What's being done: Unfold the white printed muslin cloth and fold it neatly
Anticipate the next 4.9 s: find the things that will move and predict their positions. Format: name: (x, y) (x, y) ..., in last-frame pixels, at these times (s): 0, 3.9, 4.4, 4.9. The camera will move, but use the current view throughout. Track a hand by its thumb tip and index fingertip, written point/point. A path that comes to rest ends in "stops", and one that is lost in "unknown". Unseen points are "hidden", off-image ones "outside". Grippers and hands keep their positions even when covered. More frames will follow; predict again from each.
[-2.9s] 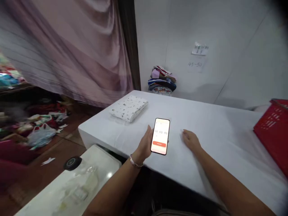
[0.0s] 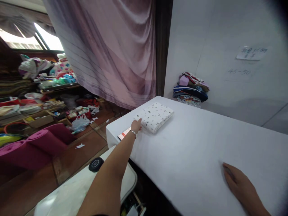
white muslin cloth with small mixed prints: (154, 115) hidden hidden (160, 105)
right hand: (225, 172)/(222, 165) outside/(221, 206) (214, 175)/(205, 172) (221, 174)/(211, 170)

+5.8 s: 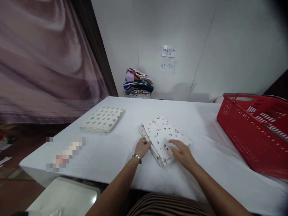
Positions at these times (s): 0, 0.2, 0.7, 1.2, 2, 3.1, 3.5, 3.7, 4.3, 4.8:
white muslin cloth with small mixed prints: (164, 138) (165, 137) (170, 134) (176, 140) (169, 111) (174, 142) (175, 142) (175, 141) (168, 141) (169, 141)
red plastic basket: (257, 132) (257, 132) (257, 132) (257, 132) (257, 132) (257, 132) (257, 132) (257, 132) outside outside
left hand: (149, 142)/(147, 139) (151, 140)/(147, 138) (149, 138)/(148, 141) (148, 134)/(144, 133) unknown
right hand: (172, 148)/(170, 142) (157, 155)/(157, 148) (200, 128)/(198, 129) (220, 143)/(222, 141) (207, 106)/(208, 103) (207, 164)/(196, 157) (184, 169)/(178, 167) (179, 173)/(171, 164) (284, 142)/(281, 136) outside

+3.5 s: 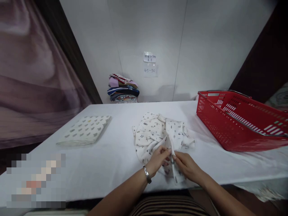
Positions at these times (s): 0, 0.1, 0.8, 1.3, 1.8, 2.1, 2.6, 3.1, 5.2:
white muslin cloth with small mixed prints: (162, 139) (162, 137) (156, 139) (158, 139) (154, 145) (156, 150) (164, 151) (164, 150) hidden
red plastic basket: (238, 121) (238, 121) (240, 118) (248, 115) (233, 116) stops
left hand: (172, 151)/(169, 154) (166, 147)/(166, 151) (134, 137)/(132, 143) (137, 137)/(133, 144) (166, 180)/(172, 183) (148, 150)/(149, 157) (138, 138)/(137, 138) (157, 143)/(159, 140) unknown
right hand: (172, 161)/(167, 161) (167, 166)/(160, 160) (240, 123)/(238, 119) (254, 119)/(252, 119) (167, 137)/(167, 129) (169, 132)/(167, 133) (199, 128)/(197, 123) (157, 138)/(157, 142) unknown

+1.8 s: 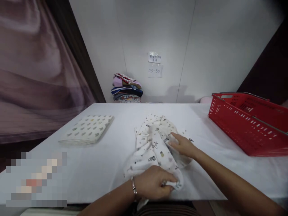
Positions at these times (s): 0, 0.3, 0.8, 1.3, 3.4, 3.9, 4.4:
white muslin cloth with small mixed prints: (157, 150) (159, 155) (166, 155) (168, 157) hidden (154, 131) (156, 132)
left hand: (170, 192)/(176, 195) (151, 155)/(151, 162) (140, 140)/(139, 140) (161, 148)/(163, 145) unknown
right hand: (171, 142)/(171, 133) (173, 136)/(170, 136) (206, 134)/(203, 128) (161, 143)/(160, 147) unknown

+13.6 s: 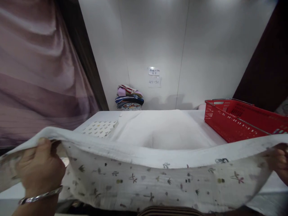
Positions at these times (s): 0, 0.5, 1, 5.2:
white muslin cloth with small mixed prints: hidden (156, 164) (156, 142) (156, 139)

